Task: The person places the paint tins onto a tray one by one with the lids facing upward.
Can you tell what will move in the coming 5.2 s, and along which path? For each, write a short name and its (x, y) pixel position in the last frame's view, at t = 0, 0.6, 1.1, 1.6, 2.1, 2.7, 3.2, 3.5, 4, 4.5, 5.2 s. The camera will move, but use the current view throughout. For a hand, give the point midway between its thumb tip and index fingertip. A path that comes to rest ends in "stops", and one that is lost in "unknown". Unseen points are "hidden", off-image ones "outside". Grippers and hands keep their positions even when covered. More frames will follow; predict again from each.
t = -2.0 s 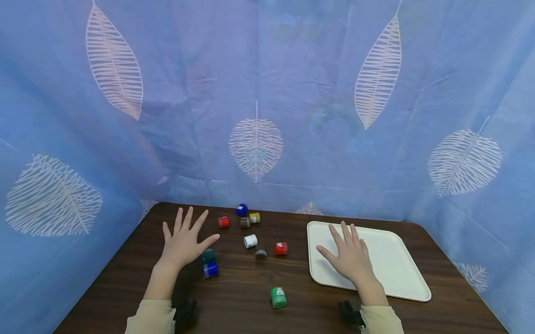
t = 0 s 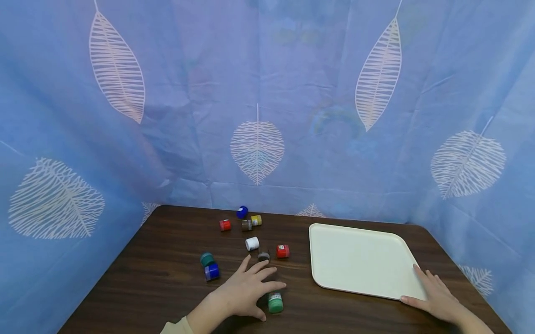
green paint tin: (275, 302) (278, 306) (277, 307) (280, 301) (290, 286) (312, 267) (326, 250) (331, 237) (345, 230) (356, 227) (368, 229)
white tray: (366, 261) (364, 260) (343, 258) stops
left hand: (283, 302) (288, 308) (286, 312) (290, 306) (299, 288) (321, 270) (335, 253) (340, 241) (354, 234) (365, 231) (376, 232)
right hand: (415, 277) (406, 274) (387, 273) stops

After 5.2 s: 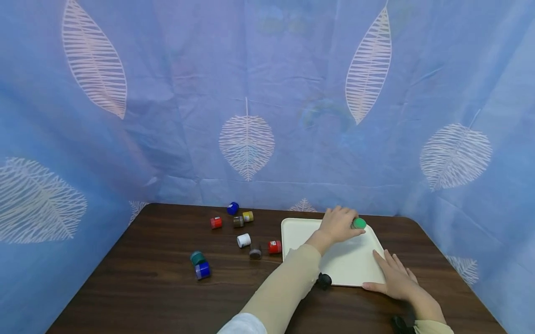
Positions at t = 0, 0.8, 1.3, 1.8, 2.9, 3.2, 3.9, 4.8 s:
left hand: (366, 226) (368, 228) (367, 231) (366, 229) (341, 223) (327, 228) (304, 237) (287, 248)

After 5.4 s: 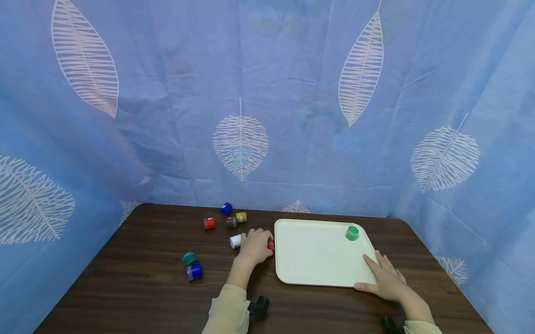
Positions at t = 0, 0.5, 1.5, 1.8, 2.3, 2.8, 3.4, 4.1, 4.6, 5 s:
red paint tin: (270, 244) (271, 236) (301, 235) (315, 235) (329, 229) (335, 229) (332, 229) stops
left hand: (279, 247) (280, 237) (311, 235) (325, 234) (340, 229) (345, 228) (341, 230) (340, 229) (338, 228) (330, 227)

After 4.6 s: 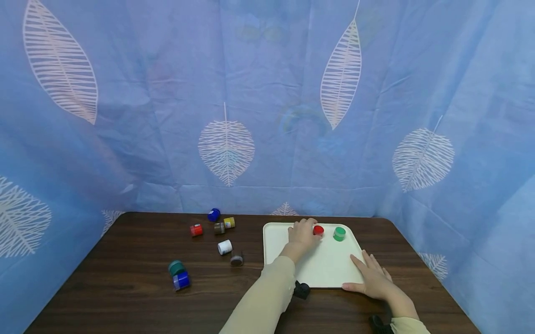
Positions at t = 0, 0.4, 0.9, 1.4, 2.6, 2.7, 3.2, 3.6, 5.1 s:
brown paint tin: (237, 259) (237, 259) (237, 259) (237, 259) (237, 259) (237, 259) (239, 258) (239, 256) (265, 242)
left hand: (325, 229) (318, 228) (308, 229) (302, 235) (252, 254) (248, 255) (245, 257) (244, 259) (273, 242)

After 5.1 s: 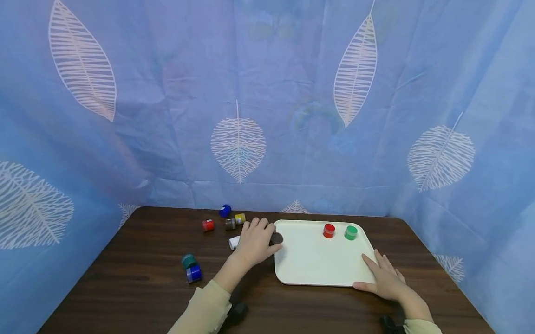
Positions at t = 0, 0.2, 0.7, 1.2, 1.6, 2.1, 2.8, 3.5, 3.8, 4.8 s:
brown paint tin: (276, 239) (283, 235) (298, 227) (300, 224) (306, 223) (309, 224) (308, 227) stops
left hand: (284, 240) (292, 236) (307, 227) (309, 223) (316, 222) (317, 223) (315, 228) (312, 228) (309, 228) (283, 230)

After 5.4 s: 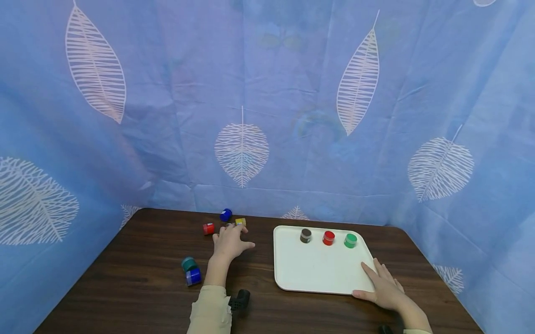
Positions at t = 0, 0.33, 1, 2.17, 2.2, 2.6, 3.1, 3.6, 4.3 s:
white paint tin: (237, 245) (238, 244) (240, 242) (273, 232) (273, 232) (279, 229) (284, 231) stops
left hand: (257, 238) (250, 244) (250, 244) (283, 233) (283, 232) (290, 228) (292, 231) (292, 231) (287, 228)

